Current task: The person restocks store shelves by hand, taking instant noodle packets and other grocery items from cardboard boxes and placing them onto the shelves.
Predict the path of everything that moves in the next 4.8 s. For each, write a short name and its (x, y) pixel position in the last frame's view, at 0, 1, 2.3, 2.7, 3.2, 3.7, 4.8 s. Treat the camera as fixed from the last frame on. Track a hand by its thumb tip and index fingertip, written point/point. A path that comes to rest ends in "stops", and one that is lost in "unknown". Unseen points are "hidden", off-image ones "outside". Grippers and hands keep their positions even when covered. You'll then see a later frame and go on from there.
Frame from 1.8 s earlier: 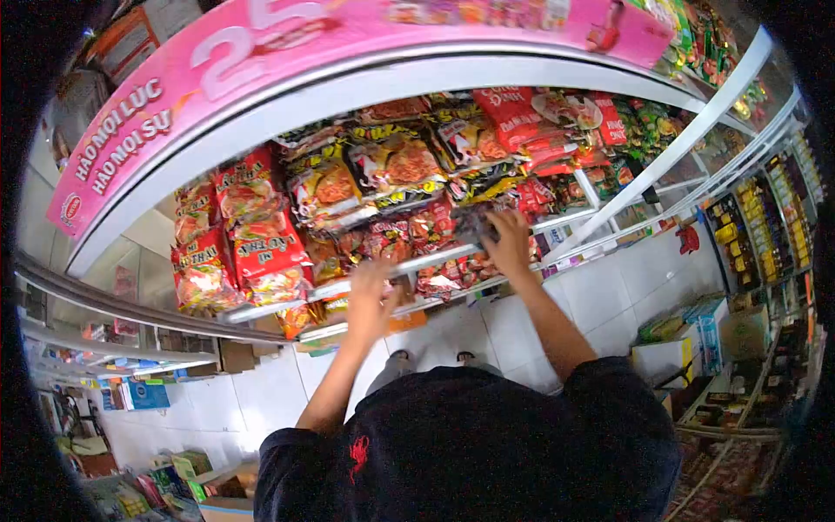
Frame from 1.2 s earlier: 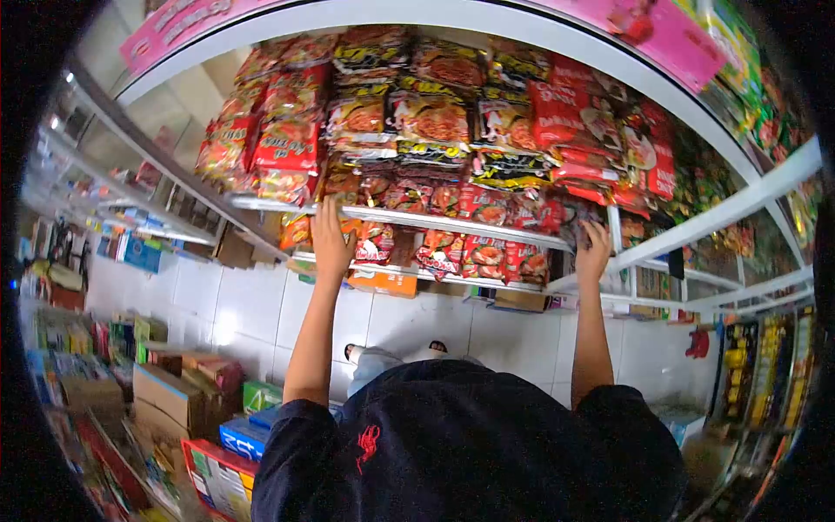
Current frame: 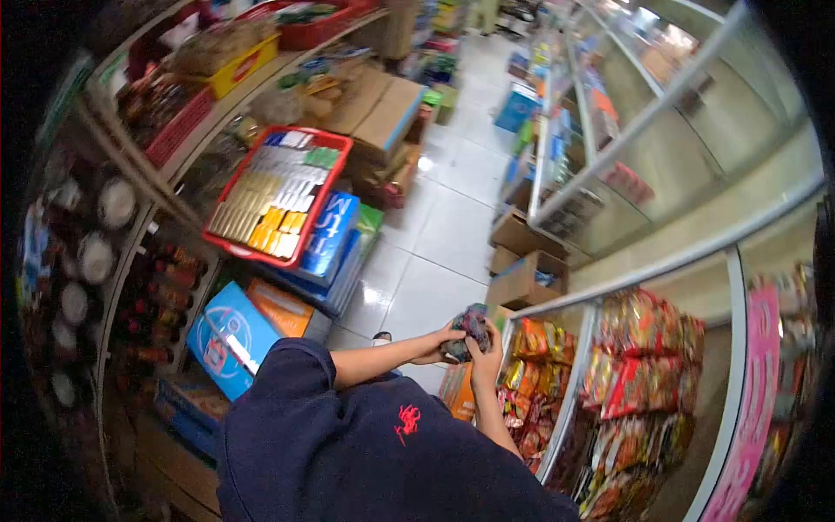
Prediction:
dark multicolored cleaning cloth: (467, 331) (334, 267) (297, 110) (331, 85) (327, 63) (341, 67) (293, 81)
white cigarette pack with dark blue picture: hidden hidden (305, 106) (330, 76) (345, 58) (336, 66) (325, 71)
left hand: (464, 334)/(470, 322) (335, 260)/(317, 263) (307, 118)/(280, 107) (337, 93)/(320, 75) (335, 66)/(317, 54) (346, 75)/(329, 58) (301, 91)/(281, 74)
right hand: (467, 338)/(483, 320) (391, 203)/(388, 199) (315, 101)/(312, 100) (347, 73)/(331, 78) (362, 48)/(343, 55) (357, 59)/(339, 67) (352, 58)/(325, 74)

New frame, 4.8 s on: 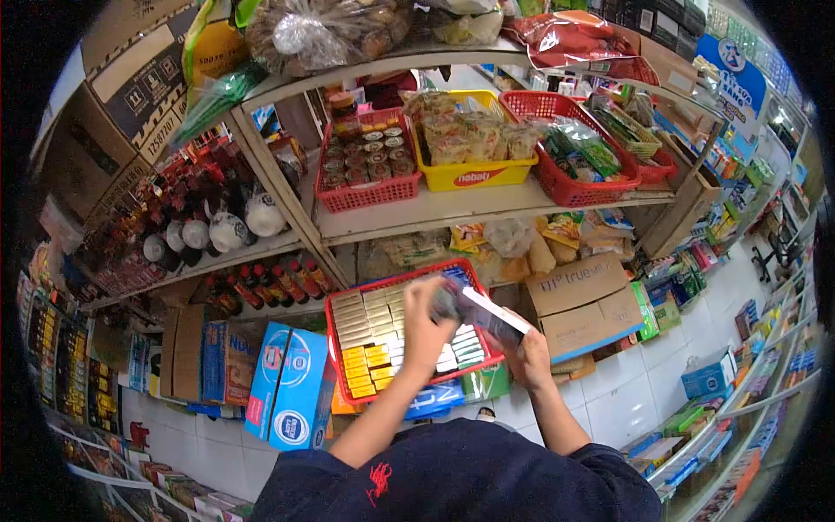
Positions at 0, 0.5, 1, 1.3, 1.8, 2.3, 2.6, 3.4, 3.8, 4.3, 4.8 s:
dark multicolored cleaning cloth: (450, 300) (479, 310) (466, 304) (483, 328) (466, 329) (423, 318) (437, 329) (474, 341) (501, 365) (485, 344) (532, 353)
white cigarette pack with dark blue picture: (496, 317) (511, 330) (521, 327) (520, 339) (508, 342) (447, 313) (461, 324) (511, 362) (511, 335) (512, 358) (546, 356)
left hand: (451, 318)/(441, 281) (487, 325)/(489, 293) (471, 301)/(467, 280) (489, 304)/(501, 309) (478, 336)/(474, 304) (431, 309)/(420, 288) (451, 332)/(435, 306) (482, 345)/(473, 312) (494, 370)/(507, 341) (497, 348)/(487, 319) (523, 367)/(535, 332)
right hand: (533, 333)/(499, 313) (514, 338)/(510, 323) (549, 346)/(534, 327) (536, 368)/(528, 341) (534, 359)/(513, 306) (456, 334)/(457, 270) (474, 348)/(462, 285) (508, 399)/(514, 301) (515, 386)/(517, 304) (510, 389)/(516, 315) (546, 368)/(543, 319)

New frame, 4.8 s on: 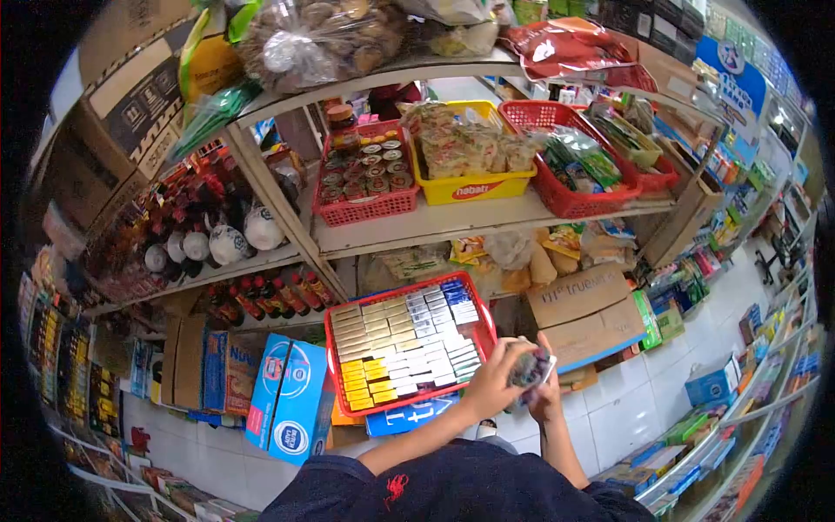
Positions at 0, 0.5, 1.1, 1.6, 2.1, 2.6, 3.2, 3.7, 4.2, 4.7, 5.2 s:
dark multicolored cleaning cloth: (527, 371) (534, 359) (550, 357) (537, 337) (468, 342) (455, 326) (475, 297) (420, 324) (460, 343) (457, 358) (368, 328)
white cigarette pack with dark blue picture: (541, 373) (554, 375) (575, 367) (560, 352) (505, 331) (496, 297) (505, 299) (501, 295) (475, 323) (471, 341) (366, 335)
left hand: (518, 384)/(530, 349) (525, 365)/(535, 333) (547, 365)/(552, 330) (540, 346)/(540, 315) (475, 330)/(468, 313) (477, 336)/(459, 304) (475, 306)/(476, 274) (430, 316)/(423, 299) (474, 347)/(463, 321) (476, 365)/(458, 336) (382, 326)/(372, 308)
right hand: (541, 387)/(540, 335) (554, 398)/(554, 335) (576, 388)/(574, 313) (554, 381)/(569, 311) (533, 342)/(499, 307) (510, 284)/(501, 273) (497, 308)/(492, 285) (520, 308)/(513, 288) (475, 332)/(478, 309) (480, 361)/(476, 319) (358, 349)/(365, 304)

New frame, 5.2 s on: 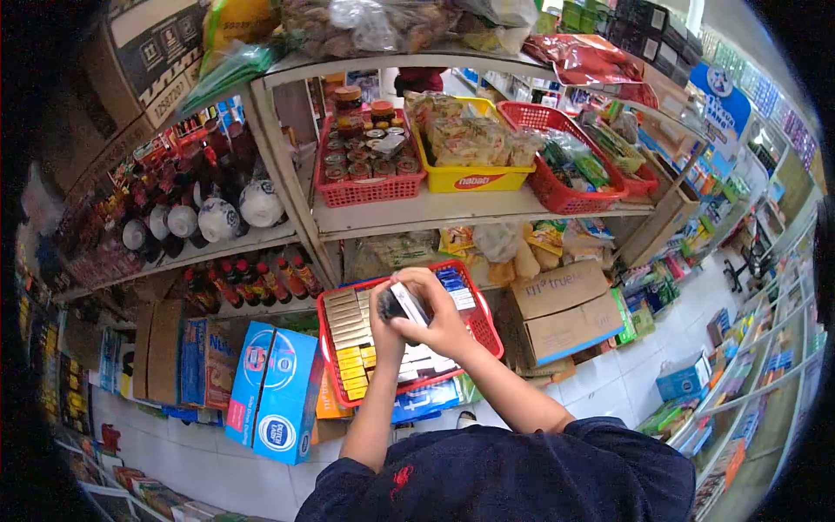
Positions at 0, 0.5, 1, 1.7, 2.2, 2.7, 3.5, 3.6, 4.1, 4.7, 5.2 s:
dark multicolored cleaning cloth: (390, 305) (421, 343) (373, 372) (364, 411) (502, 368) (587, 410) (568, 315) (546, 319) (471, 359) stops
white cigarette pack with dark blue picture: (410, 305) (454, 351) (488, 322) (465, 304) (475, 313) (475, 313) (475, 313) (475, 313) (475, 313) hidden hidden
white and green cigarette pack with orange picture: hidden hidden hidden hidden hidden (455, 323) (539, 330) (519, 337) (435, 344) (438, 359) (429, 355)
left hand: (407, 302)/(393, 285) (429, 331)/(431, 319) (360, 357)/(373, 356) (347, 400)/(357, 391) (475, 371)/(466, 353) (457, 340)/(453, 331) (538, 300)/(530, 290) (509, 308)/(504, 299) (423, 313)/(423, 308) (437, 342)/(436, 335) (402, 348)/(429, 316)
right hand: (398, 322)/(402, 276) (448, 362)/(439, 344) (494, 329)/(489, 316) (470, 313)/(465, 299) (499, 382)/(506, 355) (587, 415)/(593, 400) (558, 341)/(568, 295) (534, 345)/(545, 299) (458, 376)/(470, 343) (452, 370)/(472, 344) (469, 363)/(480, 340)

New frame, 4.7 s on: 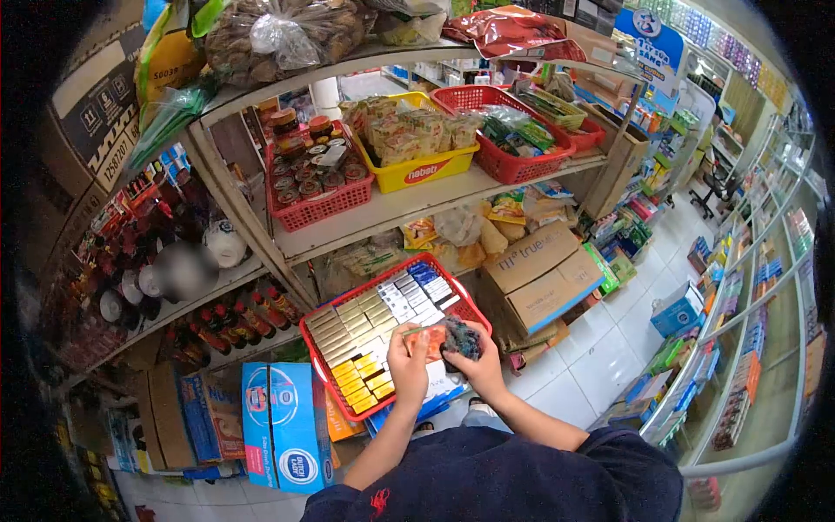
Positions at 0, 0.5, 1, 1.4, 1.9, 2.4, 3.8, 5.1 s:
dark multicolored cleaning cloth: (461, 339) (459, 336) (417, 337) (434, 343) (434, 376) (448, 371) (504, 363) (494, 367)
white and green cigarette pack with orange picture: (428, 350) (418, 348) (398, 303) (421, 313) (427, 322) (426, 332) (467, 372) (493, 398)
left hand: (423, 333)/(419, 327) (390, 347)/(408, 311) (377, 304)/(394, 276) (395, 311)/(424, 289) (386, 308)/(417, 283) (381, 312)/(415, 299) (482, 390)/(491, 350) (472, 354)/(494, 356)
right hand: (444, 357)/(457, 327) (459, 346)/(463, 321) (408, 346)/(410, 320) (425, 350)/(426, 326) (430, 389)/(425, 371) (444, 381)/(437, 366) (498, 361)/(495, 339) (489, 376)/(491, 359)

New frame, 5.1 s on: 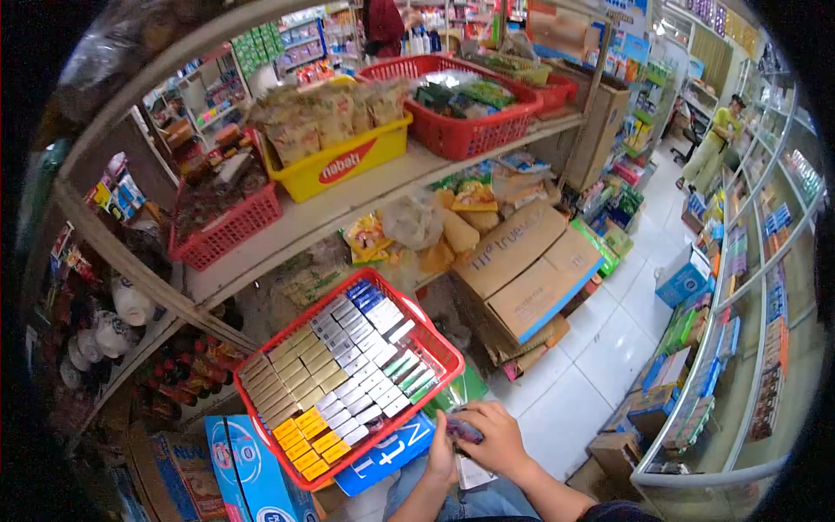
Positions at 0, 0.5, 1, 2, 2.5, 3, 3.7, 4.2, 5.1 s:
dark multicolored cleaning cloth: (463, 428) (452, 441) (472, 401) (585, 414) (564, 397) (530, 402) (362, 436) outside (348, 469)
white and green cigarette pack with orange picture: (470, 463) (425, 382) (458, 355) (399, 310) (405, 330) (398, 340) hidden hidden hidden
white cigarette pack: hidden hidden hidden hidden hidden hidden hidden (363, 415) (392, 475)
left hand: (433, 409)/(466, 402) (384, 352)/(421, 337) (488, 375)/(450, 284) (401, 315)/(391, 291) (400, 332)/(393, 310) (391, 346)/(392, 326) (366, 438)/(341, 405) (289, 521)/(298, 514) (340, 458)/(345, 440)
right hand: (458, 440)/(457, 418) (444, 452)/(441, 429) (494, 320)/(454, 322) (593, 392)/(586, 389) (570, 375)/(561, 369) (538, 380)/(531, 368) (351, 444)/(352, 414) (374, 419)/(372, 412) (394, 491)/(394, 463)

